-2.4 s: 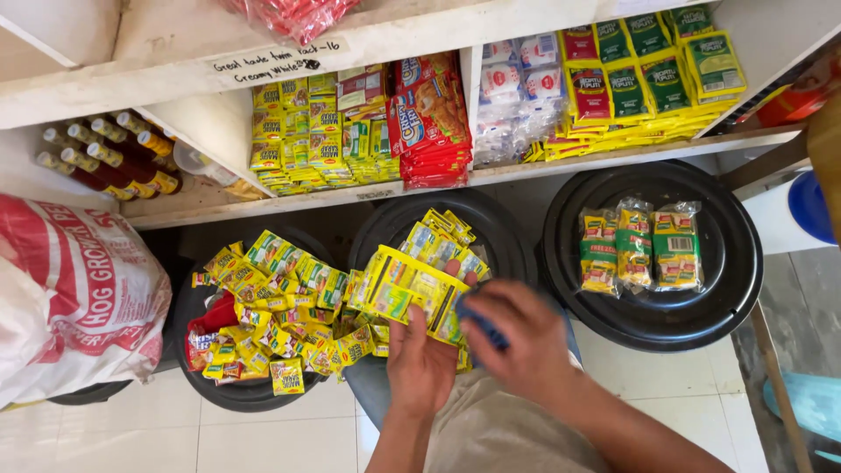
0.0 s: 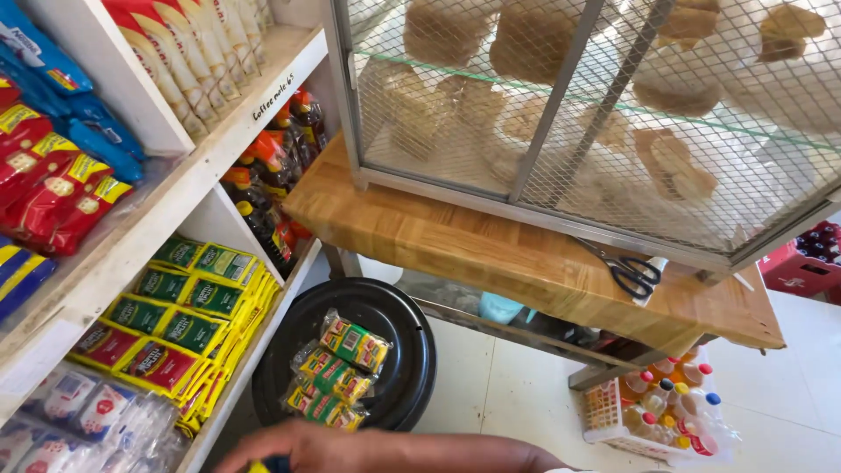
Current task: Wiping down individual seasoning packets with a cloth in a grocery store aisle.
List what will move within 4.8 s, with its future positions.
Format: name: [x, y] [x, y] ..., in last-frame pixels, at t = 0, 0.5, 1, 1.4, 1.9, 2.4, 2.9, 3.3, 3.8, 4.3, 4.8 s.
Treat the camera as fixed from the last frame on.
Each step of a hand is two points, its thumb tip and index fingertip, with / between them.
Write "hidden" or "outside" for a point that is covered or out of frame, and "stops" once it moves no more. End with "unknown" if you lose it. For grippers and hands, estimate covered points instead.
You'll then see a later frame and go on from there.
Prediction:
blue cloth: [277, 465] [435, 469] [445, 471] outside outside [387, 450] outside outside outside outside outside
long strip of yellow Magic Sarap seasoning packets: [258, 466] outside outside outside outside outside outside outside outside outside outside
right hand: outside/[219, 471] [390, 462]/[343, 457] outside outside outside [346, 455]/[339, 442] outside outside outside outside outside

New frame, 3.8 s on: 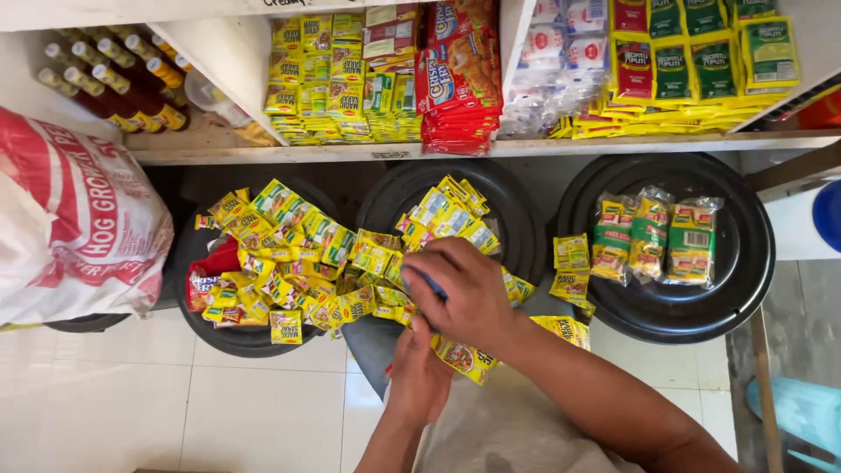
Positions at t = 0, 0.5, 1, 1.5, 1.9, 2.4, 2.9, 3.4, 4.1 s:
blue cloth: [427, 284] [400, 301] [425, 301] [413, 337] [443, 337] [487, 349] [468, 337] [435, 365] [517, 315]
long strip of yellow Magic Sarap seasoning packets: [467, 355] [438, 330] [404, 323] [403, 300] [410, 308] [411, 314] [407, 316] [405, 301] [392, 314]
left hand: [413, 321]/[446, 299] [358, 308]/[375, 261] [368, 320]/[388, 266] [355, 313]/[370, 260] [349, 308]/[369, 254] [332, 301]/[352, 252] [395, 320]/[413, 277] [389, 318]/[420, 279] [321, 315]/[338, 263]
right hand: [408, 272]/[410, 259] [398, 339]/[386, 308] [405, 304]/[406, 277] [407, 347]/[397, 333] [435, 332]/[426, 322] [470, 340]/[464, 294] [453, 325]/[454, 294] [430, 353]/[419, 333] [498, 299]/[494, 278]

